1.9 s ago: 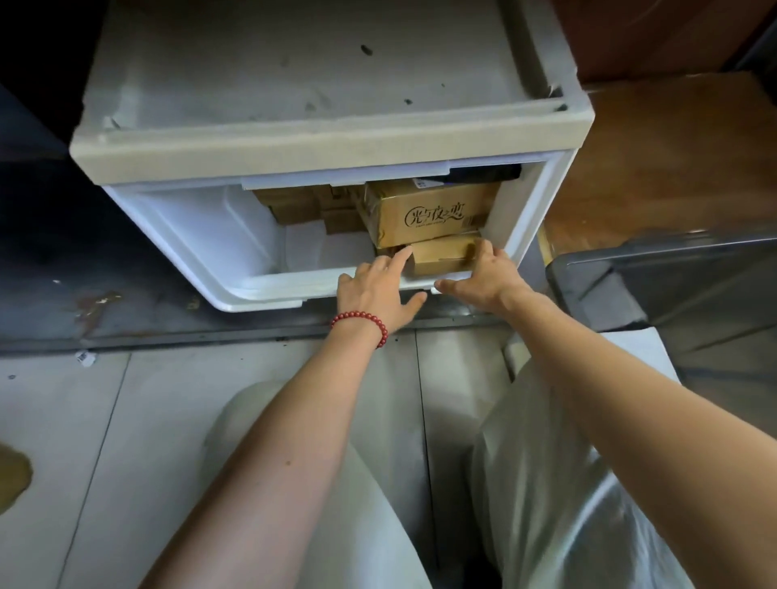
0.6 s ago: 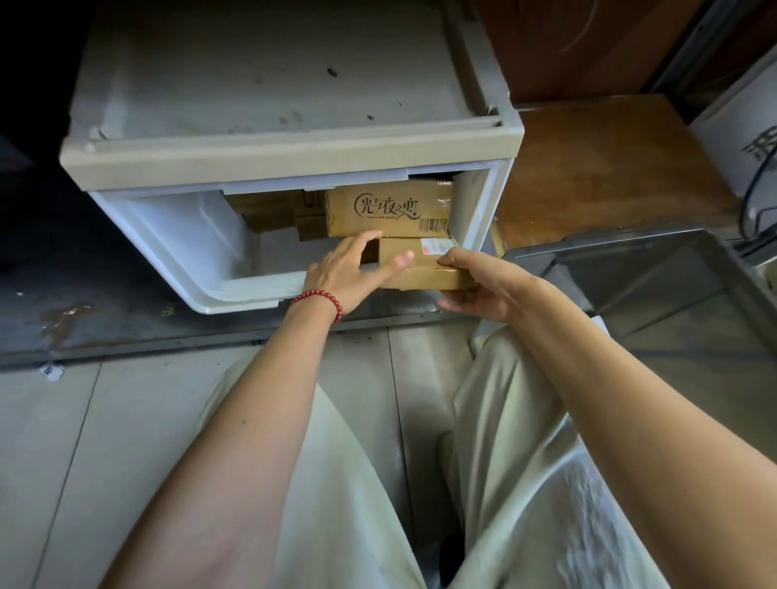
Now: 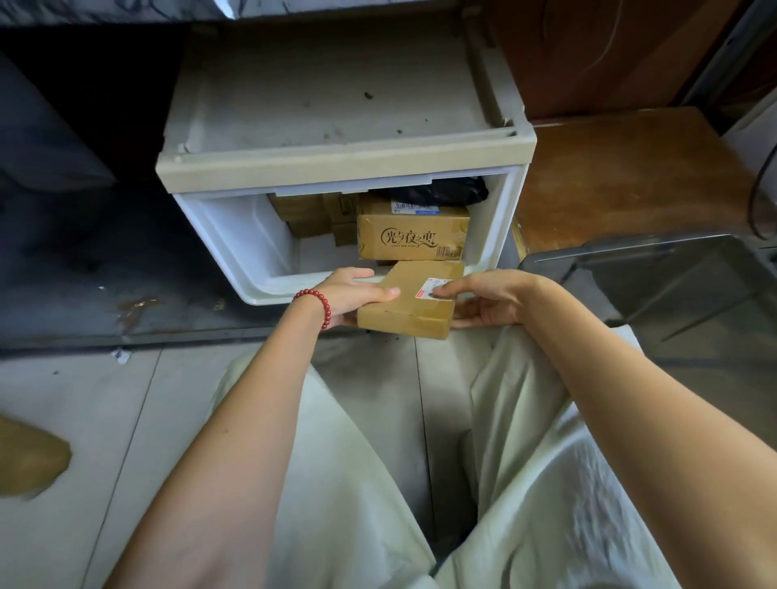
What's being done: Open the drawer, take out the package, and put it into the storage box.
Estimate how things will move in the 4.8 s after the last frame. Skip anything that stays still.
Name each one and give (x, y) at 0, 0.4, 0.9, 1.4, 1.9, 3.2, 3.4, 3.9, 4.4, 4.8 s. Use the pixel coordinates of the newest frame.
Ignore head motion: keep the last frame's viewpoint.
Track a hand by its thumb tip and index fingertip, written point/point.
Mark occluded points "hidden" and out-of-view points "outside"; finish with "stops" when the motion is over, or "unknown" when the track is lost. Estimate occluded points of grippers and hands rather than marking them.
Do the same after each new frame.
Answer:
flat brown cardboard box: (412, 299) (392, 297) (374, 287) (370, 285) (362, 281) outside outside (706, 547) (677, 539) (696, 541)
left hand: (399, 293)/(375, 276) (352, 314)/(339, 294) (344, 330)/(296, 271) (349, 352)/(289, 263) (305, 288)/(290, 283) (710, 353)/(696, 292) (722, 404)/(701, 355) (691, 408)/(681, 374) (675, 389)/(659, 356) (670, 349)/(658, 312)
right hand: (433, 297)/(434, 295) (423, 277)/(444, 255) (412, 295)/(438, 258) (416, 289)/(444, 247) (417, 261)/(443, 259) outside outside (734, 514)/(733, 492) (682, 528)/(702, 533) (705, 463)/(730, 451)

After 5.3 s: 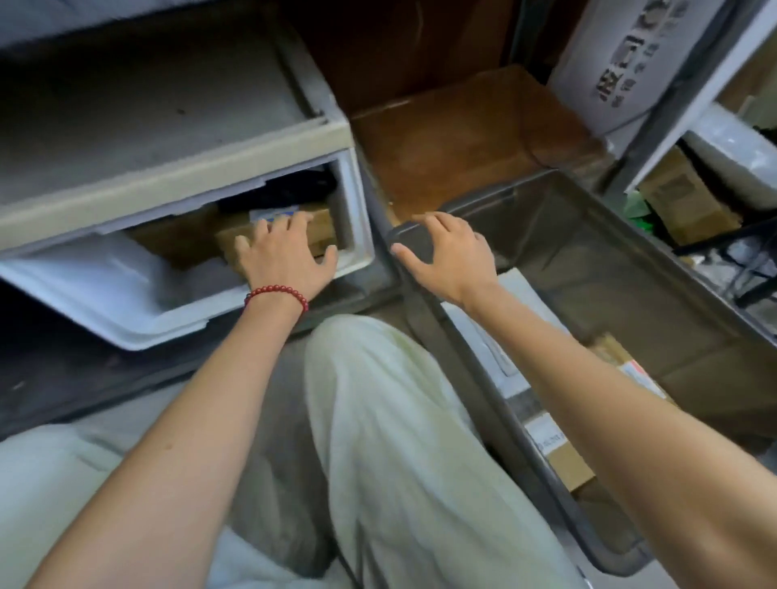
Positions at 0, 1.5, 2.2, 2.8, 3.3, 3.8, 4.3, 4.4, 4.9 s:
cardboard box with Chinese lettering and blue-marked label: (274, 237) (278, 231) (256, 267) (269, 313) (269, 303) (279, 295) (284, 282) (283, 286) (292, 285)
left hand: (332, 244)/(307, 216) (264, 236)/(239, 212) (236, 277)/(212, 255) (227, 310)/(207, 295) (231, 318)/(184, 294) (245, 304)/(204, 283) (246, 289)/(222, 271) (252, 289)/(225, 267) (273, 302)/(230, 264)
right hand: (396, 241)/(415, 213) (276, 242)/(309, 185) (266, 261)/(305, 234) (347, 284)/(329, 300) (352, 277)/(335, 276) (356, 282)/(350, 274) (324, 311)/(350, 280) (318, 313)/(351, 275) (319, 328)/(365, 278)

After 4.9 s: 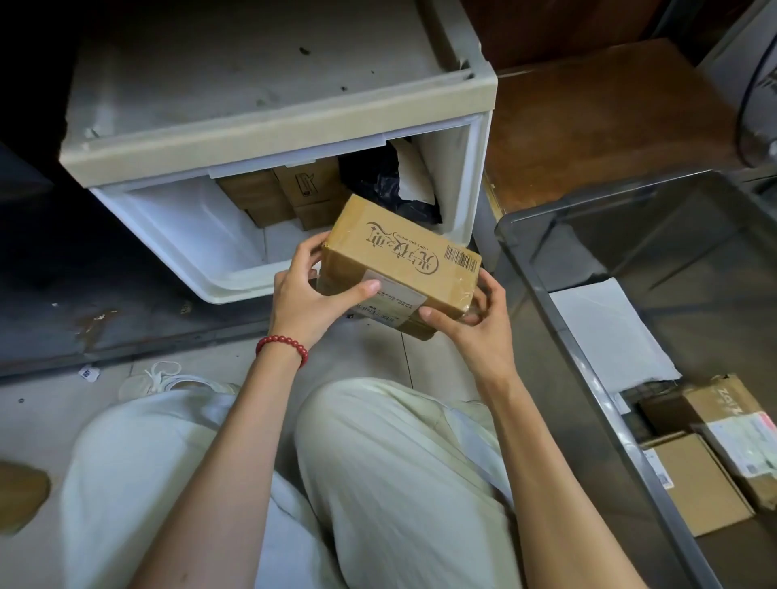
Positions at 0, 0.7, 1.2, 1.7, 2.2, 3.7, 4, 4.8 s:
cardboard box with Chinese lettering and blue-marked label: (399, 266) (700, 154) (759, 288) (646, 380) (607, 397) (605, 380) stops
black plastic mailer package: (388, 177) (388, 177) (388, 177) (388, 177) (388, 177) (388, 177) (388, 177) (378, 193)
left hand: (376, 281)/(333, 232) (616, 142)/(593, 80) (680, 270)/(674, 220) (623, 365)/(617, 317) (595, 386)/(601, 330) (327, 261)/(299, 209) (357, 235)/(328, 187) (369, 204)/(333, 176)
right hand: (416, 318)/(470, 268) (689, 199)/(728, 208) (752, 311)/(737, 320) (655, 392)/(681, 403) (639, 420)/(649, 425) (411, 258)/(442, 221) (392, 235)/(423, 197) (389, 188)/(410, 195)

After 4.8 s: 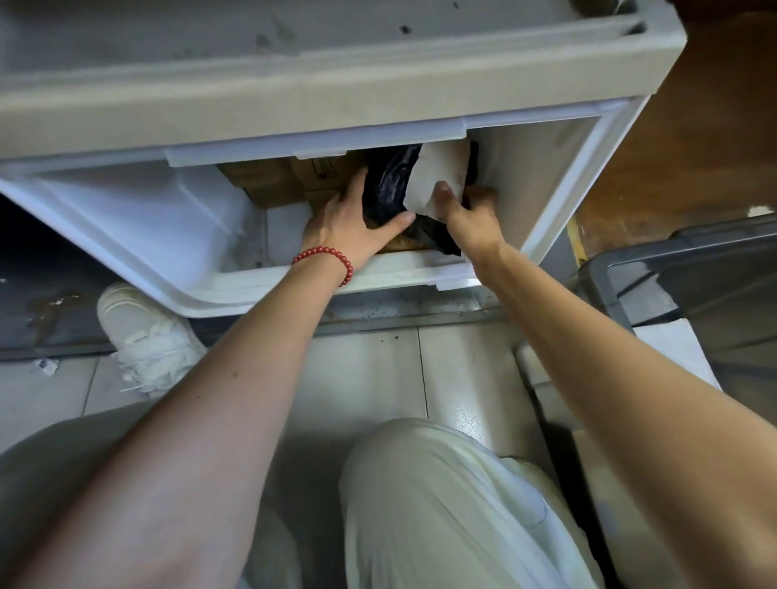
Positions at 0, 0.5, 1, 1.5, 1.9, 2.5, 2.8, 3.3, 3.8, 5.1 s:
black plastic mailer package: (419, 188) (418, 194) (402, 220) (440, 369) (466, 403) (457, 331) (449, 341) (516, 378) outside outside
left hand: (410, 208)/(363, 160) (399, 183)/(354, 171) (377, 193)/(345, 215) (380, 336)/(357, 318) (486, 513)/(378, 327) (420, 396)/(374, 319) (459, 377)/(388, 295) (565, 385)/(487, 293) outside (775, 412)/(774, 364)
right hand: (437, 186)/(461, 195) (412, 198)/(444, 206) (409, 274)/(444, 234) (478, 408)/(493, 363) (524, 413)/(574, 355) (525, 409)/(525, 338) (479, 407)/(478, 361) (568, 390)/(547, 359) outside outside

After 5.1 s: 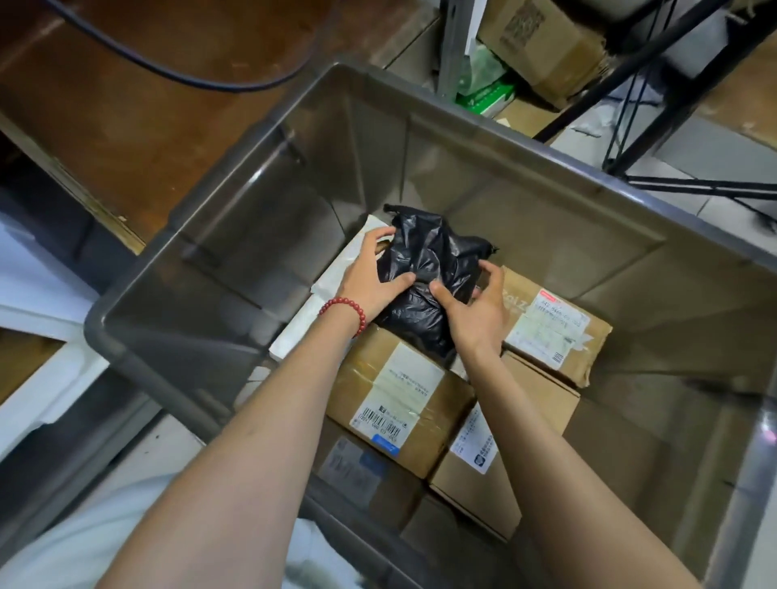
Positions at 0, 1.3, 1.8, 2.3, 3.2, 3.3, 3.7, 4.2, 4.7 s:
black plastic mailer package: (430, 279) (429, 298) stops
small crumpled tape-wrapped box: (22, 362) (22, 362) (22, 362) (22, 362) outside outside outside outside outside
left hand: (415, 273)/(395, 232) outside outside outside outside outside outside outside outside
right hand: (431, 279)/(477, 262) outside outside outside outside outside outside outside outside

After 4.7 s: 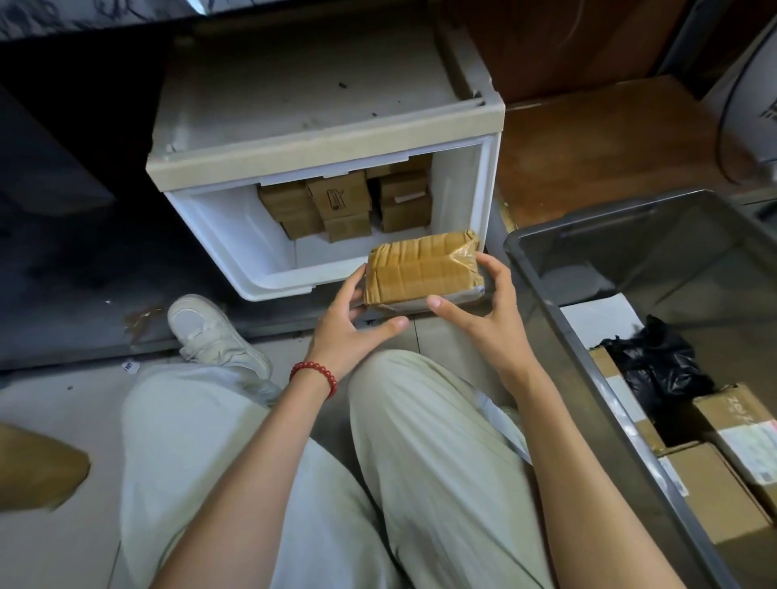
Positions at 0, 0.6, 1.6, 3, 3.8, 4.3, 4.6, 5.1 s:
small crumpled tape-wrapped box: (424, 271) (434, 262) (708, 264) (765, 422) outside outside outside hidden
left hand: (405, 319)/(370, 262) (403, 278)/(381, 251) (682, 278)/(655, 210) (747, 402)/(765, 353) (689, 338)/(692, 312) (477, 248)/(467, 228) (368, 274)/(358, 257) (343, 261)/(326, 228)
right hand: (429, 302)/(470, 254) (455, 287)/(471, 261) (776, 282)/outside outside (744, 382)/outside (531, 278)/(556, 248) (433, 271)/(444, 240) (383, 241)/(394, 203)

